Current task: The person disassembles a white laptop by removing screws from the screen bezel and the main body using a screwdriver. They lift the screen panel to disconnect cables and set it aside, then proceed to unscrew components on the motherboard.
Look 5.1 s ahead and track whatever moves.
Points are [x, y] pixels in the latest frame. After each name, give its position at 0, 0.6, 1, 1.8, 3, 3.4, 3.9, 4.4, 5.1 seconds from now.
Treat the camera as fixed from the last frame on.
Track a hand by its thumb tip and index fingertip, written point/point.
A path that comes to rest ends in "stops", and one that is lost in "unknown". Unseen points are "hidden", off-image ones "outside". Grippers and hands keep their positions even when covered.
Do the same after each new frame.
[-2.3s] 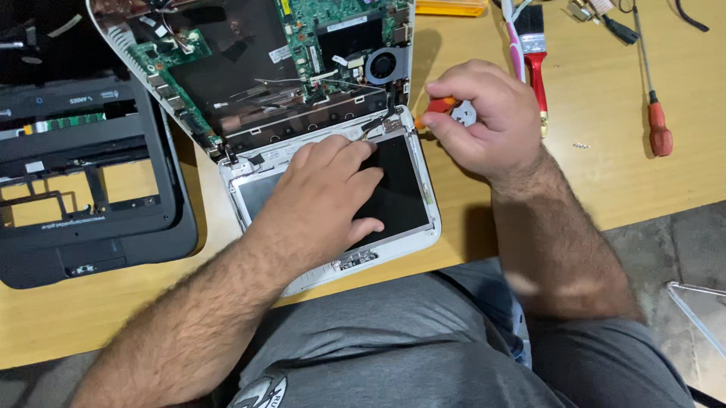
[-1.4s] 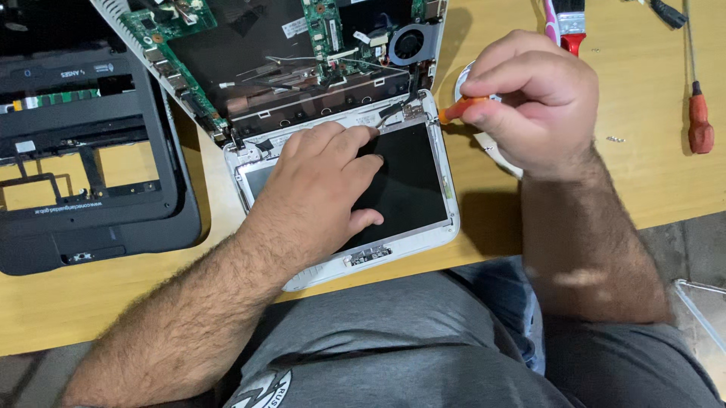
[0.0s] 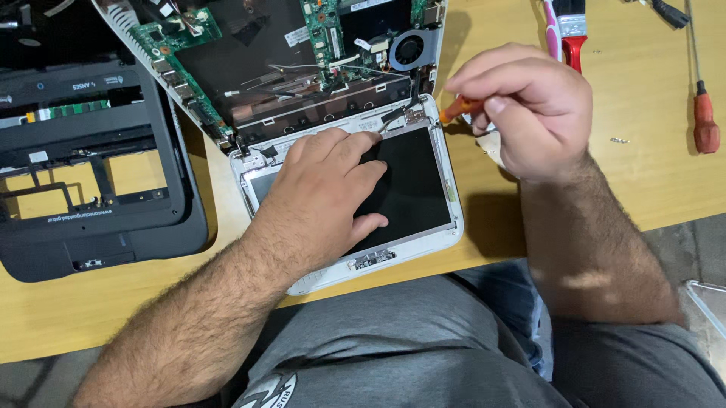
small orange-red precision screwdriver: [461, 107] [456, 115] [456, 114] [460, 115] [465, 106] [474, 103] [479, 120] [459, 130] hidden
tiny silver screw: hidden hidden hidden hidden hidden hidden [405, 164] [396, 172] [399, 195]
left hand: [381, 230]/[378, 174] [381, 229]/[380, 173] [380, 230]/[381, 174] [381, 229]/[382, 173] [381, 231]/[382, 173] [386, 230]/[387, 168] [391, 190]/[394, 148] [392, 181]/[396, 171] [398, 199]/[397, 196]
right hand: [490, 93]/[466, 94] [448, 125]/[468, 102] [452, 116]/[467, 93] [441, 127]/[459, 97] [443, 107]/[454, 84] [461, 98]/[478, 75] [506, 123]/[530, 86] [480, 138]/[500, 100] [403, 205]/[396, 200]

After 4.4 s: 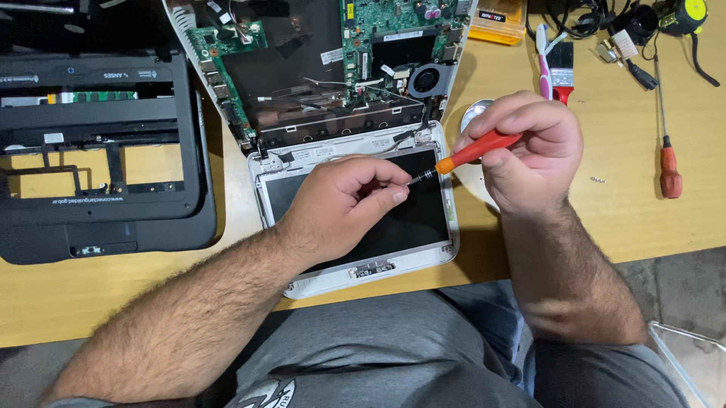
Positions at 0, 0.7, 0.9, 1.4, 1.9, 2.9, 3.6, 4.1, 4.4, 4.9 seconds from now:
small orange-red precision screwdriver: [470, 152] hidden hidden hidden hidden hidden [492, 248] [484, 241] stops
tiny silver screw: [407, 185] [408, 206] [403, 210] [409, 203] [614, 101] hidden hidden [587, 107] stops
left hand: [402, 193]/[406, 184] [407, 209]/[407, 207] [409, 220]/[404, 215] [410, 213]/[408, 211] [399, 198]/[396, 200] [397, 198]/[396, 193] [400, 236]/[405, 221] stops
right hand: [489, 159]/[507, 130] [415, 214]/[409, 209] [408, 209]/[405, 213] [429, 210]/[417, 208] [615, 98]/[615, 97] [682, 96]/[650, 75] [527, 259]/[534, 259] [514, 254]/[521, 253] [508, 256]/[515, 254] [507, 258]/[511, 259]

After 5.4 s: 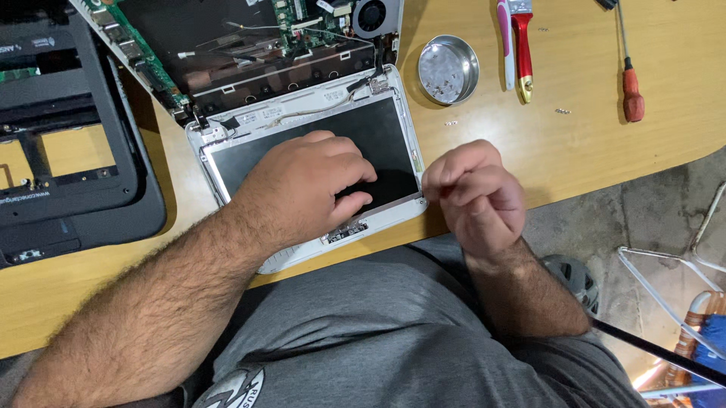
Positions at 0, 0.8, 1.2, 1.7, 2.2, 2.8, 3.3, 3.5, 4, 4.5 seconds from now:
small orange-red precision screwdriver: [445, 190] [465, 190] [470, 182] [461, 184] [455, 184] [458, 183] [463, 178] [454, 185] [460, 179] [473, 177]
right hand: [478, 200]/[457, 202] [484, 192]/[461, 190] [485, 186]/[484, 174] [490, 187]/[473, 183] [488, 187]/[474, 183] [455, 188]/[471, 185] [478, 180]/[494, 168] [462, 193]/[468, 182] [451, 176]/[470, 167] [494, 182]/[508, 166]

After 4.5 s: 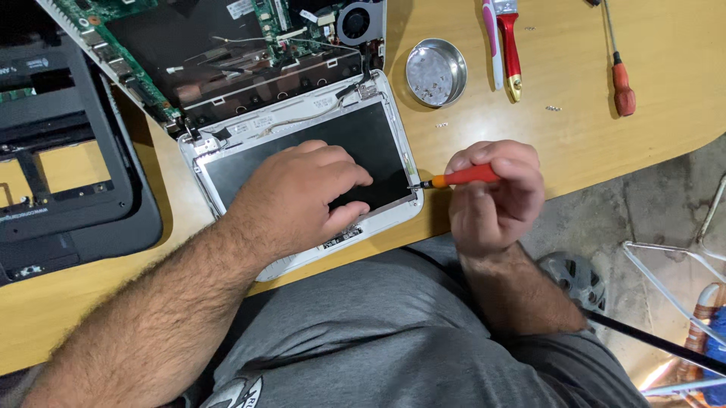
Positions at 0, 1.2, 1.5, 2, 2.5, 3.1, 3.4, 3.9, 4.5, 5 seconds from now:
small orange-red precision screwdriver: [459, 177] hidden hidden hidden hidden hidden hidden hidden [387, 333] [439, 372]
tiny silver screw: [410, 187] [375, 216] [373, 209] [382, 199] [380, 201] [546, 34] [539, 31] hidden hidden hidden
left hand: [365, 209]/[366, 183] [381, 218]/[379, 218] [381, 223]/[375, 220] [379, 210]/[386, 205] [374, 208]/[382, 207] [373, 219]/[378, 212] [372, 217]/[377, 211] [373, 221]/[373, 215] [374, 229]/[362, 221] [230, 123]/[233, 112]
right hand: [481, 181]/[492, 165] [373, 215]/[367, 225] [375, 214]/[373, 216] [390, 199]/[381, 200] [388, 200]/[380, 203] [556, 29]/[559, 44] [547, 26]/[551, 36] [569, 10]/[564, 22] outside outside

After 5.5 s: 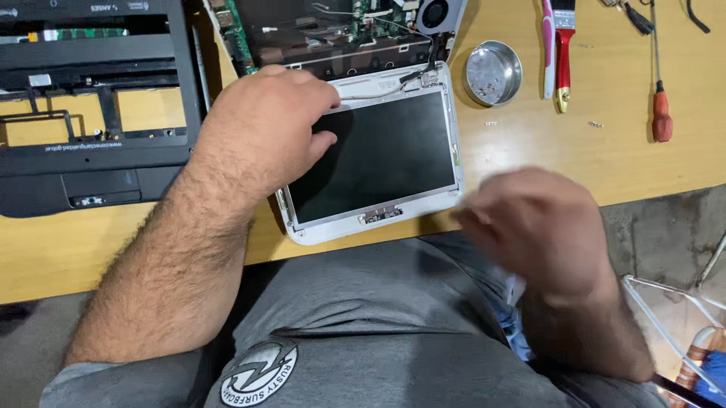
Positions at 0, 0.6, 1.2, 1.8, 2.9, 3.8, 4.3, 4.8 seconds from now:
small orange-red precision screwdriver: hidden hidden [549, 184] [525, 162] [527, 157] stops
laptop LCD screen panel: [369, 159] [369, 159] [369, 159] [369, 159] [379, 156] [375, 154] [385, 116] [399, 99]
left hand: [329, 142]/[323, 111] [369, 224]/[390, 125] [383, 214]/[390, 118] [383, 212]/[396, 119] [386, 216]/[400, 116] [358, 158]/[362, 67] [248, 5]/[320, 30] [313, 113]/[352, 35]
right hand: [457, 220]/[486, 222] [414, 195]/[424, 191] [546, 197]/[563, 201] [520, 179]/[517, 179] [430, 191]/[440, 192] [434, 161]/[427, 158] [498, 125]/[480, 122] [502, 116]/[493, 118]

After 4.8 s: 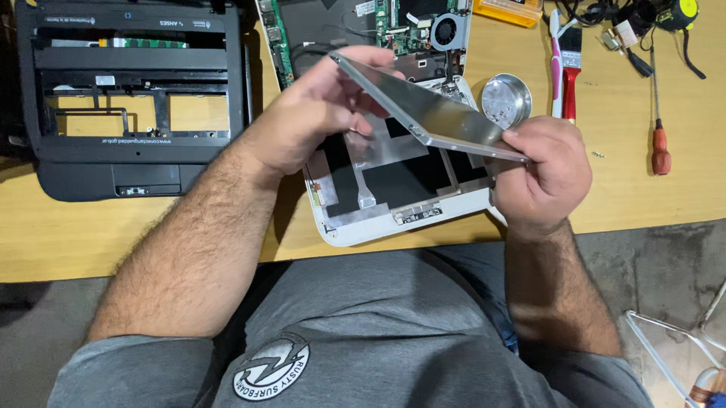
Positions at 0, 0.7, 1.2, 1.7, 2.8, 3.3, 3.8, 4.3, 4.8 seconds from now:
laptop LCD screen panel: [429, 113] [426, 117] [434, 112] [704, 95] [691, 159] outside stops
white laptop with exposed motherboard: [372, 93] [372, 93] [372, 93] [372, 93] [372, 93] [372, 93] [379, 91] [384, 87] [433, 57]
left hand: [350, 122]/[389, 59] [390, 106]/[394, 108] [388, 112]/[394, 106] [400, 141]/[399, 119] [398, 152]/[397, 133] [413, 142]/[404, 121] outside outside outside
right hand: [514, 137]/[506, 138] [507, 140]/[503, 142] [505, 142]/[505, 151] [701, 169]/[713, 187] outside [480, 224]/[474, 214] [448, 223]/[443, 217] [454, 223]/[457, 219] [563, 293]/[614, 224]

